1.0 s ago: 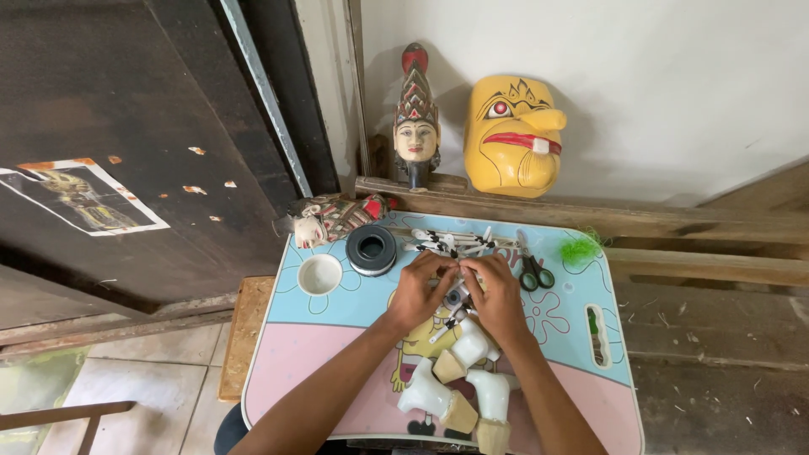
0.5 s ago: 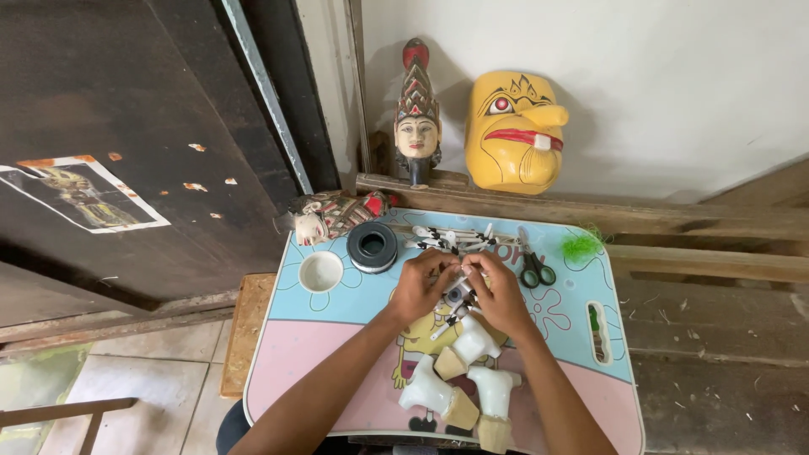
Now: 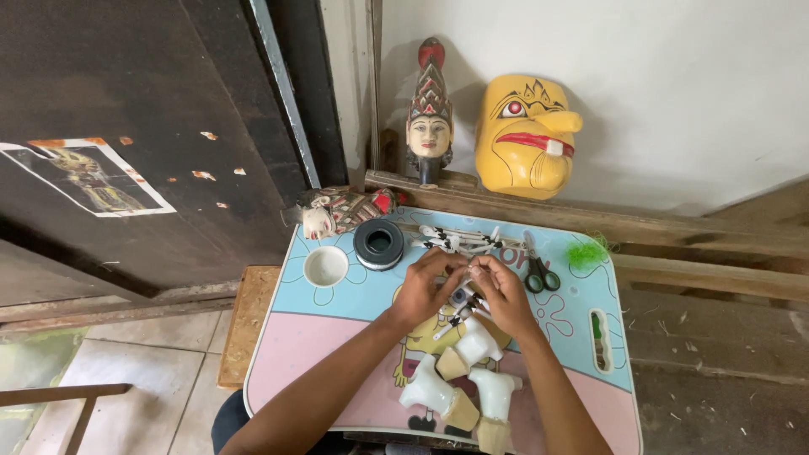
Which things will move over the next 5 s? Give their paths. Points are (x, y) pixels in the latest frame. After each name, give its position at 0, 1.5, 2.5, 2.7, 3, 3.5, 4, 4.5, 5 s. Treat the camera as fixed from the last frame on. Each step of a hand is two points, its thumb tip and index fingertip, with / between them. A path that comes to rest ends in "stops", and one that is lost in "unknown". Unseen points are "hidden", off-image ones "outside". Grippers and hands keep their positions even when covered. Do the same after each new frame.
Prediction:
white jointed puppet arm with black bands: (465, 283) (466, 286) (465, 281) (470, 277) (479, 273) (482, 263) (464, 272) stops
left hand: (467, 267)/(468, 265) (462, 263)/(466, 263) (461, 258)/(463, 260) (462, 261)/(465, 260) (458, 258)/(462, 258) (459, 262)/(461, 264) (433, 251)/(441, 260) (452, 258)/(455, 262) (465, 266)/(467, 269)
right hand: (474, 268)/(464, 269) (470, 272)/(467, 265) (467, 270)/(464, 268) (483, 263)/(478, 258) (498, 256)/(486, 251) (468, 272)/(510, 231) (494, 262)/(517, 231) (489, 267)/(489, 255) (469, 271)/(467, 257)

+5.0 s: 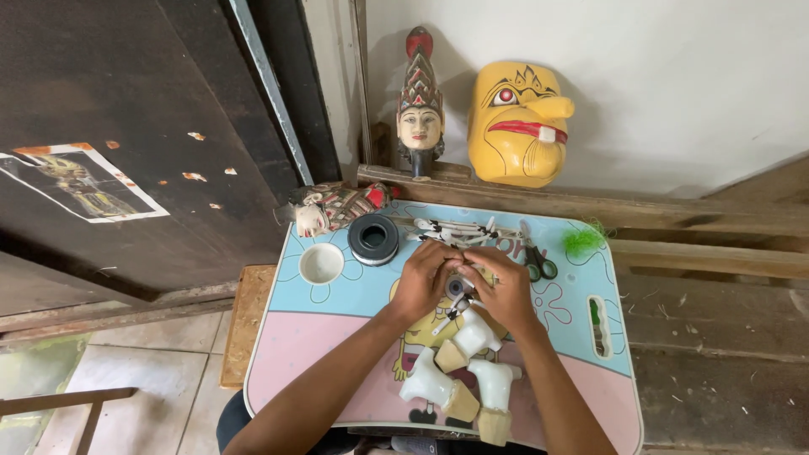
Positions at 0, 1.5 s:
white jointed puppet arm with black bands: (460, 269) (486, 278)
left hand: (460, 259)/(462, 262) (468, 278)/(470, 271)
right hand: (464, 264)/(462, 250) (509, 245)/(503, 248)

